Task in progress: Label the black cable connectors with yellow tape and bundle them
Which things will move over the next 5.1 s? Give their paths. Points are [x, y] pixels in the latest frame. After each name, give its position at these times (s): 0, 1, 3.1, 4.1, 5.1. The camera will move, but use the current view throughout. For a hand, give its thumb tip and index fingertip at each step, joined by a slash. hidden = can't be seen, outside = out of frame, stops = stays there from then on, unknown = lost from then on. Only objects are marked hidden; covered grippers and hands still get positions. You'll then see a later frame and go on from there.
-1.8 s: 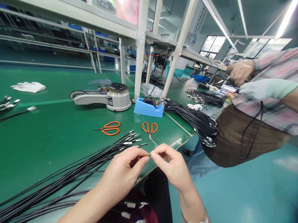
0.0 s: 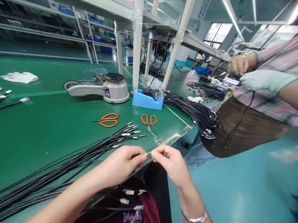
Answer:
black cable with metal connectors: [147, 154] [130, 185] hidden hidden hidden
black cable with metal connectors: hidden [114, 147] hidden [95, 150] [93, 149]
piece of yellow tape: hidden hidden [117, 102] [100, 155] [96, 155]
left hand: [148, 155]/[147, 166] [112, 146]/[112, 151] unknown
right hand: [153, 153]/[153, 157] [155, 167]/[153, 167] [115, 100]/[116, 105] [98, 167]/[99, 157] [94, 167]/[96, 157]

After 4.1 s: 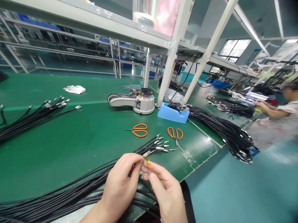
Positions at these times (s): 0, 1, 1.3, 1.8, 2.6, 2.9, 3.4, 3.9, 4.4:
black cable with metal connectors: [144, 156] [145, 155] [144, 155] [143, 153] [144, 155] [144, 159] [143, 157] [143, 159] [138, 192]
piece of yellow tape: [148, 162] [147, 162] [146, 162] [145, 157] [146, 158] [145, 159] [144, 158] [143, 159] [139, 192]
left hand: [139, 163]/[144, 163] [137, 164]/[147, 159] [137, 164]/[147, 158] [139, 161]/[142, 156] [140, 161]/[143, 159] [142, 161]/[144, 167] [144, 159]/[142, 166] [143, 162]/[141, 170] [138, 187]/[136, 198]
right hand: [150, 174]/[145, 164] [149, 173]/[144, 163] [149, 171]/[144, 162] [150, 170]/[145, 159] [147, 162]/[146, 166] [148, 163]/[146, 167] [148, 161]/[145, 165] [147, 162]/[145, 166] [144, 189]/[133, 186]

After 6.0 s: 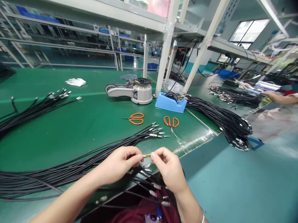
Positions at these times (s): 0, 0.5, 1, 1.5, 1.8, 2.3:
black cable with metal connectors: [145, 156] [148, 159] [151, 166] [156, 176] hidden hidden
black cable with metal connectors: hidden hidden hidden [141, 138] [143, 138] [148, 142]
left hand: [145, 156]/[140, 166] [149, 160]/[143, 170] [149, 163]/[146, 174] [140, 139]/[140, 143] [138, 139]/[140, 143] [146, 144]/[148, 147]
right hand: [153, 154]/[153, 160] [153, 156]/[153, 163] [154, 165]/[155, 174] [166, 162]/[164, 165] [160, 141]/[156, 142] [152, 139]/[153, 142]

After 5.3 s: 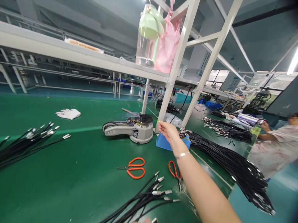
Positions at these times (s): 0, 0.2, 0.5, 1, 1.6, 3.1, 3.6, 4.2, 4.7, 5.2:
black cable with metal connectors: hidden [153, 214] outside outside outside [154, 222] outside outside outside outside
piece of yellow tape: [158, 122] [172, 184] outside outside outside outside outside outside outside outside
right hand: [160, 122]/[159, 123] [176, 184]/[169, 184] outside outside outside outside outside outside outside outside

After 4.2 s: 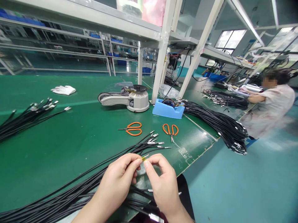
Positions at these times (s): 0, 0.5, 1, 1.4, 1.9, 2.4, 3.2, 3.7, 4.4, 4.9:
black cable with metal connectors: [143, 159] [143, 159] [142, 169] [147, 170] [154, 172] [148, 178] [156, 180] [160, 180] [161, 183] [159, 205]
piece of yellow tape: [144, 159] [143, 159] [141, 170] [146, 170] [153, 172] [158, 174] [159, 179] [161, 180] hidden hidden
left hand: [142, 159]/[143, 167] [145, 159]/[139, 173] [142, 170]/[137, 183] [149, 170]/[143, 181] [151, 175]/[158, 177] [138, 182]/[141, 179] [157, 183]/[156, 189] [163, 184]/[159, 190] [160, 183]/[160, 193] [145, 157]/[143, 159]
right hand: [147, 162]/[145, 168] [147, 163]/[145, 170] [144, 172]/[144, 172] [155, 172]/[151, 166] [158, 171]/[156, 172] [161, 173]/[160, 168] [162, 177]/[163, 181] [163, 177]/[164, 182] [163, 180]/[165, 186] [167, 197]/[167, 203]

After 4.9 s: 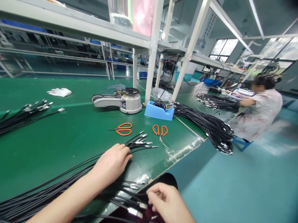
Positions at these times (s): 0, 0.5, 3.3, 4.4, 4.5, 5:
black cable with metal connectors: hidden [134, 148] hidden [149, 154] stops
piece of yellow tape: hidden hidden [131, 97] [149, 156] stops
right hand: [148, 194]/[148, 199] [146, 145]/[143, 139] [131, 100]/[131, 102] [150, 157]/[149, 164] stops

